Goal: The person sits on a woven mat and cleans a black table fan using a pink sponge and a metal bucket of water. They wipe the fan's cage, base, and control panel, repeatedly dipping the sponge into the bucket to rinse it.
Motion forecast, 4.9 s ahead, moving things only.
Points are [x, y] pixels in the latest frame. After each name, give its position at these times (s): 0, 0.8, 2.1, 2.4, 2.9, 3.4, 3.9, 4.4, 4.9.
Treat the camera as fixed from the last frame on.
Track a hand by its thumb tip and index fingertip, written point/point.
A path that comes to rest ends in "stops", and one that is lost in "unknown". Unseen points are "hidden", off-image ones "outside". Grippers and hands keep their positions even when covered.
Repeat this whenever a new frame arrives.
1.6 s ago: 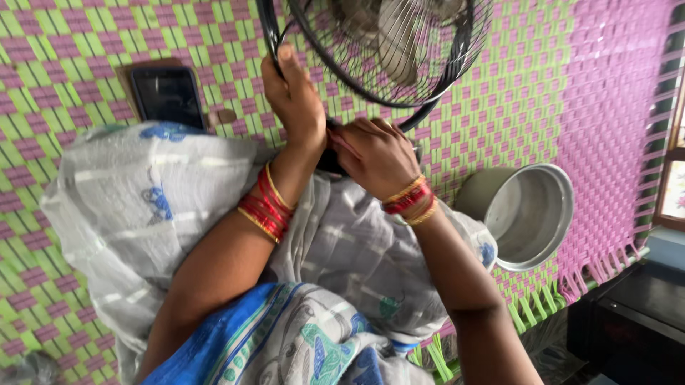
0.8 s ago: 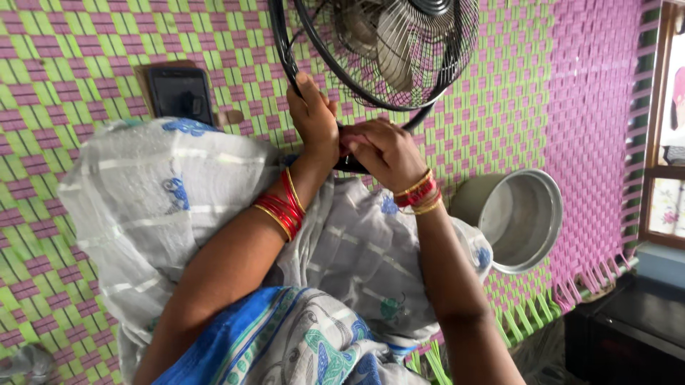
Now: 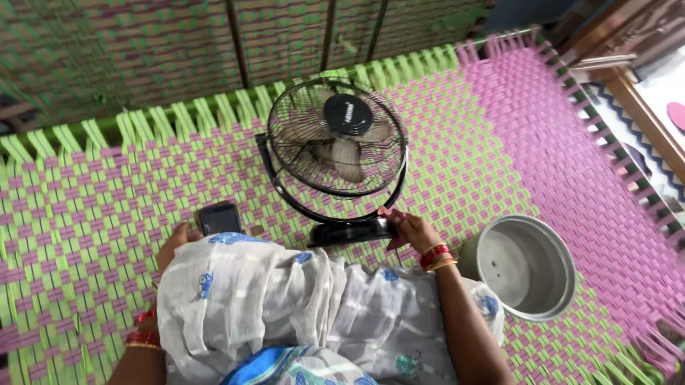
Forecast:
black table fan: [336, 158] [336, 158] [336, 158] [350, 166] [357, 177] [352, 175] [345, 161] [347, 161] [352, 157]
pink sponge cloth: [392, 227] [391, 243] [362, 210] [366, 219] [387, 223] [388, 219] [377, 215] [394, 220] [344, 219]
smartphone in brown case: [219, 220] [244, 217] [292, 347] stops
left hand: [179, 201]/[149, 172] [208, 236]/[178, 197] [315, 301]/[306, 244] [331, 215]/[329, 217] [333, 210]/[332, 213] [338, 211]/[331, 209] [325, 207]/[328, 204] [338, 213]/[325, 204] [338, 210]/[334, 203]
right hand: [399, 220]/[390, 220] [396, 238]/[393, 240] [368, 213]/[356, 213] [372, 223]/[365, 220] [341, 231]/[340, 228] [402, 212]/[396, 213] [340, 233]/[340, 223] [397, 228]/[397, 228] [339, 244]/[336, 232]

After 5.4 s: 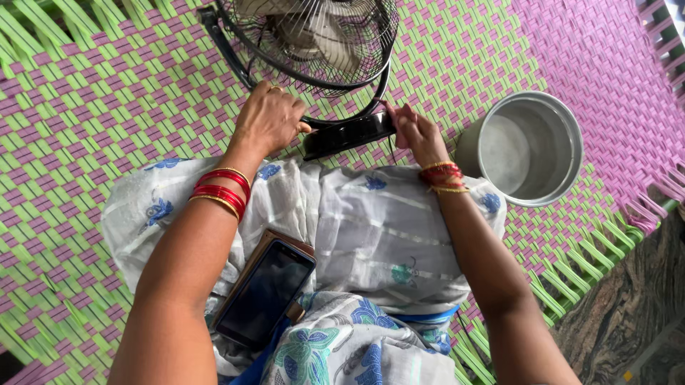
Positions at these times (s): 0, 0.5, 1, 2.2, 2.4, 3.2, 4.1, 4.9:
black table fan: [306, 45] [304, 46] [306, 49] [302, 68] [302, 73] [302, 52] [301, 35] [306, 41]
pink sponge cloth: [399, 124] [392, 128] [385, 124] [311, 151] hidden hidden [415, 55] [393, 92]
left hand: [310, 128]/[290, 112] [312, 129]/[289, 109] [312, 131]/[287, 113] [285, 120]/[282, 115] [308, 141]/[286, 124] [311, 137]/[291, 117] [302, 139]/[295, 123] [309, 130]/[293, 121]
right hand: [405, 119]/[395, 116] [401, 115]/[396, 120] [391, 113]/[381, 104] [303, 164]/[303, 163] [310, 175]/[303, 169] [326, 131]/[326, 131] [429, 39]/[427, 38] [394, 112]/[398, 93]

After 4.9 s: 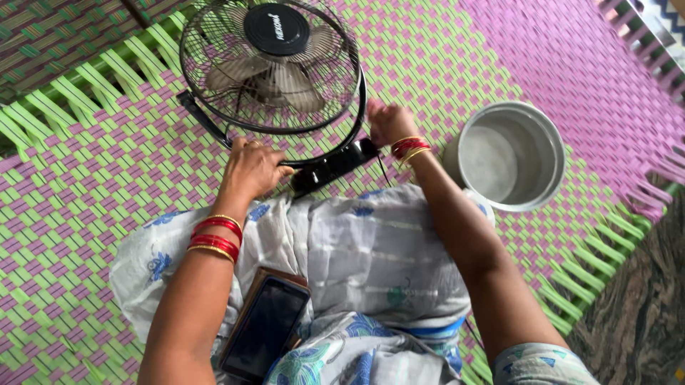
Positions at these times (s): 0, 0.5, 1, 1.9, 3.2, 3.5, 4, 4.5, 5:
black table fan: [276, 91] [272, 99] [271, 95] [270, 99] [269, 94] [269, 107] [272, 120] [266, 98] [280, 99]
pink sponge cloth: [374, 115] [503, 151] [470, 166] [496, 145] [515, 146] [518, 150] [513, 145] [423, 61] [386, 90]
left hand: [294, 168]/[279, 162] [285, 168]/[279, 158] [282, 174]/[277, 163] [283, 179]/[280, 170] [285, 175]/[271, 168] [282, 177]/[269, 170] [290, 191]/[275, 180] [218, 90]/[148, 92] [290, 122]/[192, 96]
right hand: [377, 134]/[379, 116] [516, 139]/[532, 129] [465, 162]/[477, 147] [494, 148]/[501, 137] [534, 131]/[516, 141] [537, 141]/[519, 147] [515, 141]/[526, 137] [432, 47]/[435, 49] [370, 71]/[371, 65]

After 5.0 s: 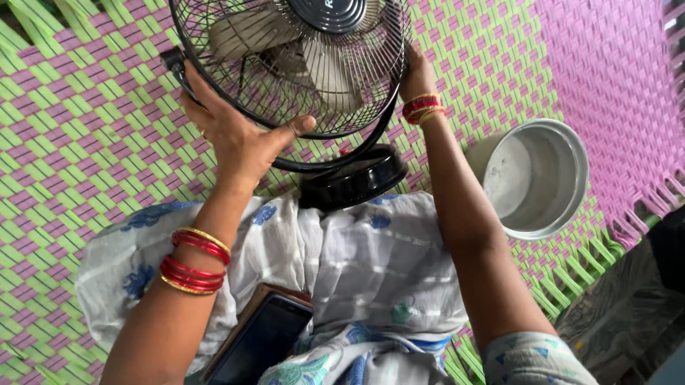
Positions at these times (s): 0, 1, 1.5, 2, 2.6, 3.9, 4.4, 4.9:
black table fan: [294, 83] [276, 122] [287, 117] [265, 120] [238, 129] [218, 109] [227, 102] [230, 105]
pink sponge cloth: [424, 101] [320, 163] [283, 196] [227, 188] [131, 95] [140, 93] [114, 103] [250, 162]
left hand: [311, 125]/[186, 68] [268, 114]/[175, 109] [175, 109]/[209, 92] [102, 103]/[193, 93] [49, 128]/[160, 86] [63, 129]/[148, 106] [53, 119]/[152, 101] [43, 116]/[141, 87]
right hand: [397, 61]/[398, 53] [330, 156]/[322, 153] [293, 195]/[287, 181] [243, 203]/[225, 188] [152, 127]/[125, 90] [103, 51]/[114, 42] [142, 117]/[114, 83] [276, 175]/[253, 173]

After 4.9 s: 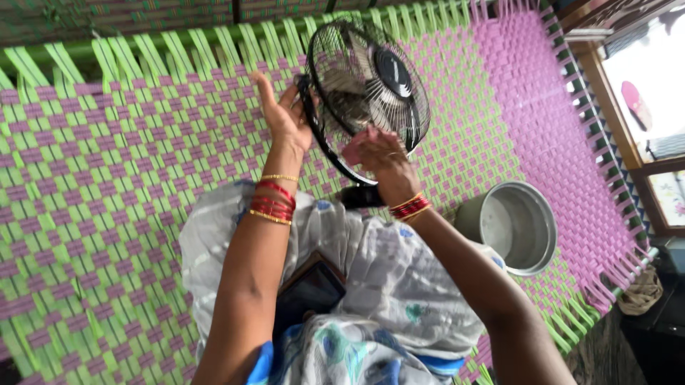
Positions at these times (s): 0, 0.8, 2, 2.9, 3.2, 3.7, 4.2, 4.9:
black table fan: [362, 105] [361, 112] [371, 106] [364, 95] [369, 92] [372, 105] [368, 104] [360, 126]
pink sponge cloth: [359, 148] [353, 178] [416, 188] [356, 111] [366, 115] [330, 80] [397, 140] [350, 183]
left hand: [253, 82]/[299, 85] [309, 120]/[320, 131] [314, 100]/[328, 119] [328, 110]/[329, 123] [327, 107]/[330, 120] [325, 109]/[325, 114] [322, 104]/[323, 119] [325, 116]/[319, 132]
right hand: [373, 161]/[358, 156] [360, 188]/[357, 172] [417, 201]/[421, 181] [372, 137]/[358, 118] [379, 144]/[368, 119] [333, 100]/[324, 84] [400, 157]/[389, 148] [357, 194]/[348, 176]

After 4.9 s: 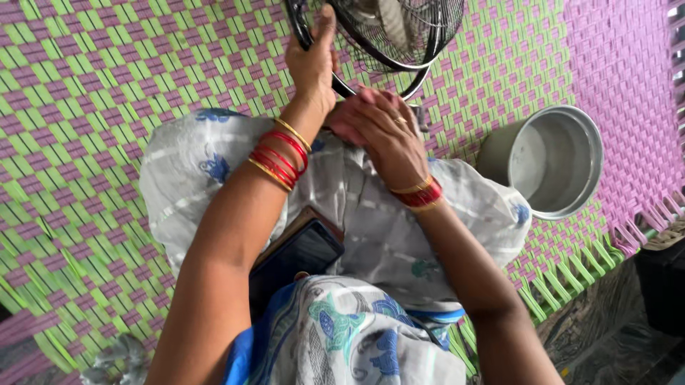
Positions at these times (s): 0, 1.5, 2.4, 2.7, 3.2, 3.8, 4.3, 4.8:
black table fan: [375, 32] [384, 52] [406, 16] [402, 14] [399, 27] [402, 44] [373, 21] [357, 54]
pink sponge cloth: [351, 118] [340, 114] [448, 111] [399, 101] [413, 117] [417, 84] [393, 64] [387, 68]
left hand: [327, 13]/[318, 37] [339, 14]/[321, 17] outside/[335, 7] outside/[328, 8] outside/[322, 23] [383, 21]/[374, 50] [335, 1]/[331, 27] [336, 32]/[327, 35]
right hand: [359, 133]/[350, 108] [342, 137]/[331, 125] [442, 122]/[447, 103] [404, 106]/[409, 82] [425, 100]/[408, 98] [420, 93]/[410, 83] [391, 63]/[387, 61] [383, 66]/[382, 70]

